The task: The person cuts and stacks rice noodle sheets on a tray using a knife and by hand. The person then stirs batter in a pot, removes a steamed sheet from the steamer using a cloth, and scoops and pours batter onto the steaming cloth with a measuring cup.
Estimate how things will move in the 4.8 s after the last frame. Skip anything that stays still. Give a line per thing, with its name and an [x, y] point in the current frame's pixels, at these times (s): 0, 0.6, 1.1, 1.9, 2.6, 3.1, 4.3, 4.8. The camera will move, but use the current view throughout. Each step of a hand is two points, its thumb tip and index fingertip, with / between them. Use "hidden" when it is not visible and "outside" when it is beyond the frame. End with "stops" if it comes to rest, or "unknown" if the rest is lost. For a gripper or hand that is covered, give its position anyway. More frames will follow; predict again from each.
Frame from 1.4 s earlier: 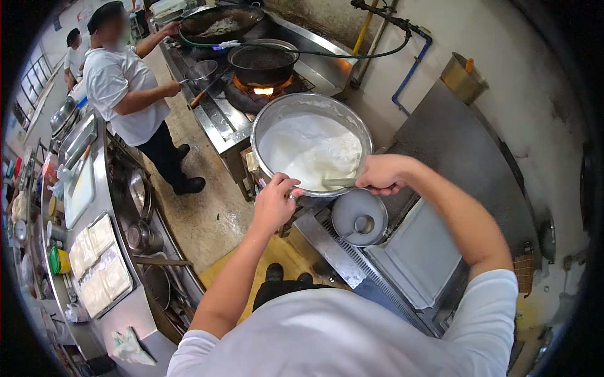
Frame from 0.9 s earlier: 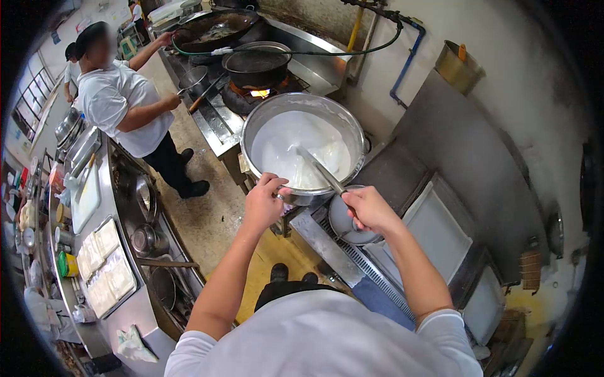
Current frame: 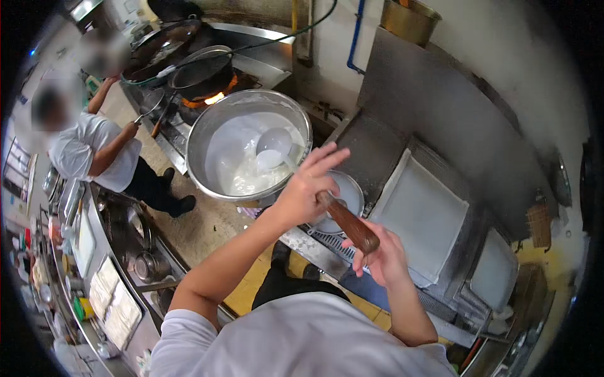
long metal ladle with wooden handle: [316, 191] [244, 98] [209, 105] [179, 159] [193, 167] stops
small metal measuring cup with handle: hidden [333, 207] [353, 165] [258, 123] [252, 137] [344, 165] [436, 234] [441, 236]
left hand: [327, 195]/[332, 193] [255, 96]/[253, 90] [211, 97]/[210, 93] [184, 151]/[181, 145] [194, 197]/[183, 190] [291, 236]/[291, 230] [374, 261]/[376, 255] [361, 251]/[364, 246]
right hand: [372, 229]/[355, 219] [318, 213]/[318, 215] [342, 185]/[340, 183] [275, 133]/[276, 130] [272, 149]/[273, 152] [371, 191]/[364, 192] [434, 250]/[432, 250] [437, 253]/[437, 252]

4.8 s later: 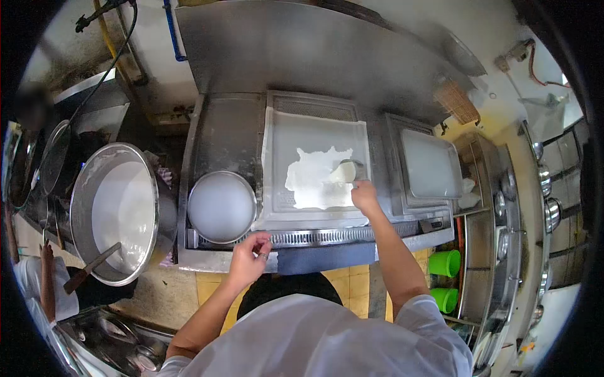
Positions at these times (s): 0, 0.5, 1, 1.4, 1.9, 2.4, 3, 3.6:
small metal measuring cup with handle: [349, 172] [346, 129] [377, 148] [387, 160] [396, 167] [390, 164] [331, 166] [221, 220]
left hand: [269, 245]/[268, 237] [294, 222]/[291, 206] [317, 165]/[291, 150] [345, 149]/[323, 129] [354, 157]/[339, 133] [352, 180]/[336, 152] [227, 223]/[226, 218] [229, 269]/[222, 259]
right hand: [355, 189]/[355, 188] [353, 160]/[353, 141] [378, 187]/[379, 163] [388, 199]/[388, 175] [395, 203]/[395, 181] [388, 203]/[390, 179] [344, 204]/[336, 184] [239, 238]/[231, 234]

